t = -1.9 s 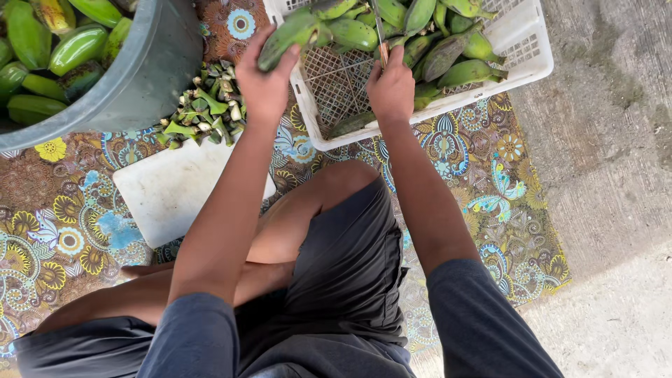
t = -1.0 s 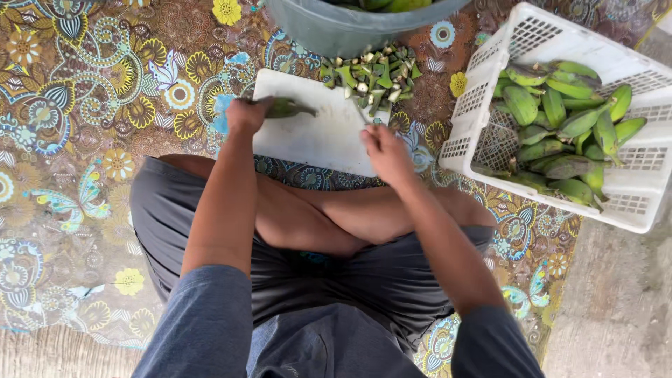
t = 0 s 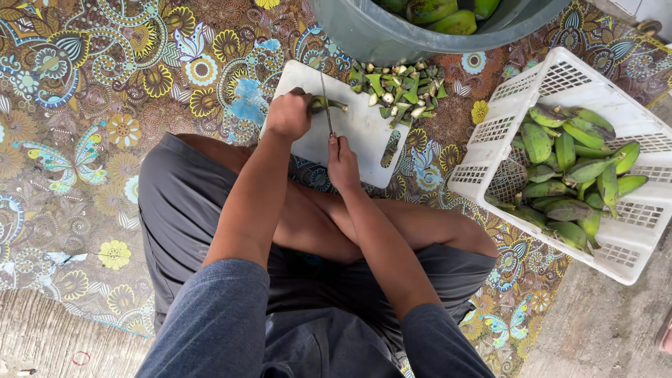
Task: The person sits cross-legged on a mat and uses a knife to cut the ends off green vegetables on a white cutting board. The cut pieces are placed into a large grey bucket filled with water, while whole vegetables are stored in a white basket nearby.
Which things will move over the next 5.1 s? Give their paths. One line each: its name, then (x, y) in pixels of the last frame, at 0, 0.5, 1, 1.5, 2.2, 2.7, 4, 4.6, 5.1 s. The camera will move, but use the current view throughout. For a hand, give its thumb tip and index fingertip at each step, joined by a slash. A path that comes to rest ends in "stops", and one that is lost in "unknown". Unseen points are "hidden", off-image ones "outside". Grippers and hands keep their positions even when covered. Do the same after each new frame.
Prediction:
kitchen knife with wooden handle: (327, 108) (331, 111) (330, 107) (329, 108) (328, 111) (330, 112) (331, 113) (330, 112) (338, 133)
left hand: (305, 110)/(308, 107) (311, 116)/(312, 108) stops
right hand: (335, 138)/(328, 150) (334, 138)/(329, 150) (333, 134)/(328, 145) (333, 136)/(327, 145) (331, 138)/(327, 144) (331, 139)/(329, 142) (332, 138)/(331, 141) (329, 134)/(328, 146) (339, 149)/(342, 164)

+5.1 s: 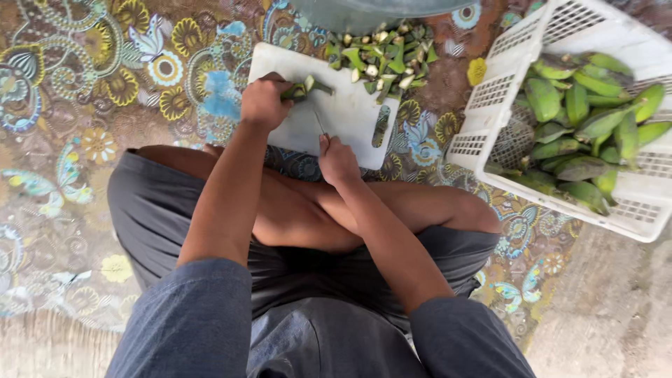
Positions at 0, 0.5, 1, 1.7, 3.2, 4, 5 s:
kitchen knife with wooden handle: (318, 118) (347, 105) (331, 108) (330, 119) (318, 112) (315, 107) (353, 97)
left hand: (289, 103)/(292, 89) (288, 93)/(272, 53) (281, 86)/(251, 76) (294, 103)/(301, 83) (292, 104)/(300, 89) (294, 103)/(299, 87) (293, 104)/(295, 85)
right hand: (321, 136)/(328, 150) (343, 120)/(351, 125) (332, 130)/(335, 132) (331, 139)/(329, 148) (324, 138)/(319, 144) (323, 133)/(318, 142) (355, 117)/(357, 133)

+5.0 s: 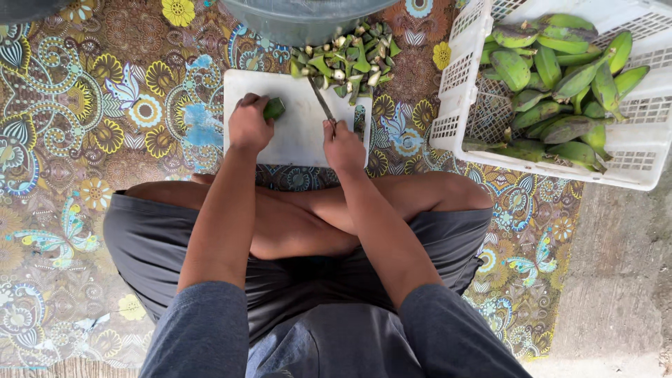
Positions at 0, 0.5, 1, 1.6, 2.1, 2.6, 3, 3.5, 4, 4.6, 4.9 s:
kitchen knife with wooden handle: (322, 103) (303, 118) (317, 97) outside outside outside outside (562, 2) (564, 93) (549, 86) (555, 85)
green banana: (271, 108) (253, 103) (254, 102) (313, 40) outside hidden hidden hidden hidden hidden hidden
green banana: hidden hidden hidden hidden hidden hidden hidden hidden hidden (526, 68) (489, 90)
left hand: (268, 121)/(266, 102) (257, 114)/(252, 100) (256, 112)/(246, 92) (310, 61)/outside outside outside outside outside (506, 96)/(526, 82) (498, 95)/(524, 73) (480, 105)/(482, 88)
right hand: (328, 121)/(334, 136) (314, 134)/(321, 150) (317, 110)/(334, 116) (455, 66)/(457, 73) outside outside outside (536, 45)/(545, 60) (531, 110)/(542, 116) (520, 114)/(528, 120) (527, 113)/(532, 119)

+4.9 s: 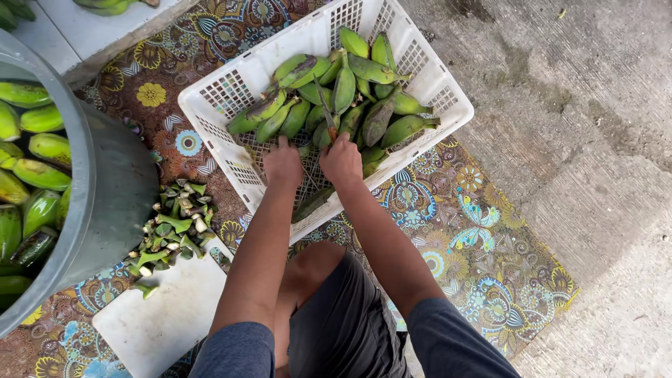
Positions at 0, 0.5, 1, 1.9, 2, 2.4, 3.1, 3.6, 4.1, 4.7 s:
kitchen knife with wooden handle: (327, 111) (338, 109) (367, 90) (377, 30) (368, 28) (369, 33) (351, 74) (326, 96) (276, 176) (204, 293)
green banana: (295, 149) (265, 162) (119, 336) (291, 167) (289, 164) (288, 161) (287, 159) (284, 158) (235, 177) (127, 341)
left hand: (299, 164)/(290, 151) (273, 179)/(254, 162) (132, 344)/(115, 334) (295, 183)/(282, 171) (293, 179)/(280, 169) (293, 176)/(279, 167) (293, 175)/(275, 158) (288, 172)/(272, 157) (251, 187)/(221, 177) (139, 349)/(120, 342)
right hand: (329, 146)/(340, 144) (338, 137)/(350, 135) (367, 105)/(372, 111) (375, 65)/(385, 68) (368, 60)/(384, 64) (365, 64)/(374, 68) (350, 93)/(349, 105) (330, 118)/(334, 138) (336, 170)/(353, 168) (211, 303)/(217, 290)

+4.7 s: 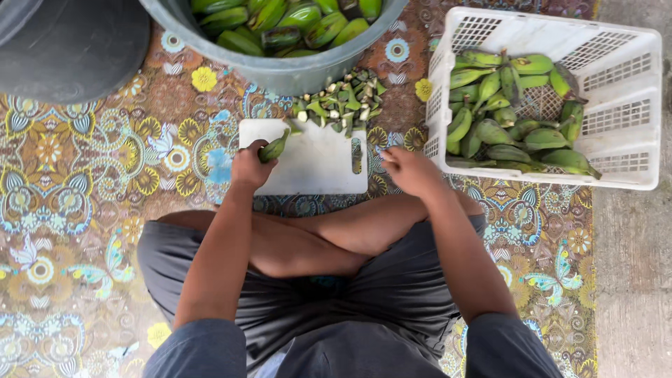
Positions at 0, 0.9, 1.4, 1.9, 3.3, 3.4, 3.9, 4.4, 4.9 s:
kitchen knife with wooden handle: (382, 153) (303, 129) (289, 150) (288, 155) (285, 152) (286, 152) (287, 154) (292, 160) (292, 161)
left hand: (272, 163)/(265, 147) (270, 164)/(274, 152) (279, 167)/(283, 164) (275, 167)/(279, 166) (272, 165)/(278, 169) (272, 164)/(278, 168) (277, 164)/(281, 166) (276, 163)/(281, 166) (279, 168)/(280, 160)
right hand: (387, 163)/(388, 160) (309, 155)/(313, 160) (303, 170)/(305, 182) (301, 176)/(303, 184) (300, 171)/(302, 176) (298, 172)/(301, 176) (298, 174)/(301, 178) (301, 178)/(308, 183) (303, 174)/(310, 186)

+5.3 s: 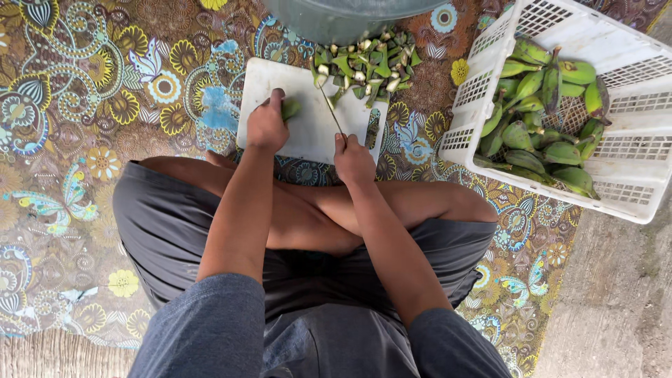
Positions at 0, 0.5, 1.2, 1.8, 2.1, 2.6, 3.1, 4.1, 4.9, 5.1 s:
kitchen knife with wooden handle: (331, 108) (336, 109) (318, 108) (309, 102) (305, 103) (306, 105) (303, 106) (301, 103) (322, 106) (341, 92)
green banana: (286, 108) (294, 93) (296, 109) (296, 107) (298, 106) (296, 108) (296, 108) (294, 108) stops
left hand: (283, 123)/(281, 97) (295, 103)/(300, 82) (290, 136)/(298, 117) (291, 115)/(297, 111) (291, 117)/(297, 110) (288, 116)/(294, 112) (289, 118)/(295, 109) (289, 116)/(297, 109) (287, 117)/(294, 101) (280, 120)/(281, 88)
right hand: (341, 133)/(344, 148) (337, 131)/(342, 134) (326, 140)/(327, 144) (318, 130)/(313, 142) (316, 132)/(311, 143) (317, 134)/(311, 143) (314, 134)/(308, 143) (309, 128)/(306, 132) (333, 123)/(343, 133) (350, 117)/(365, 117)

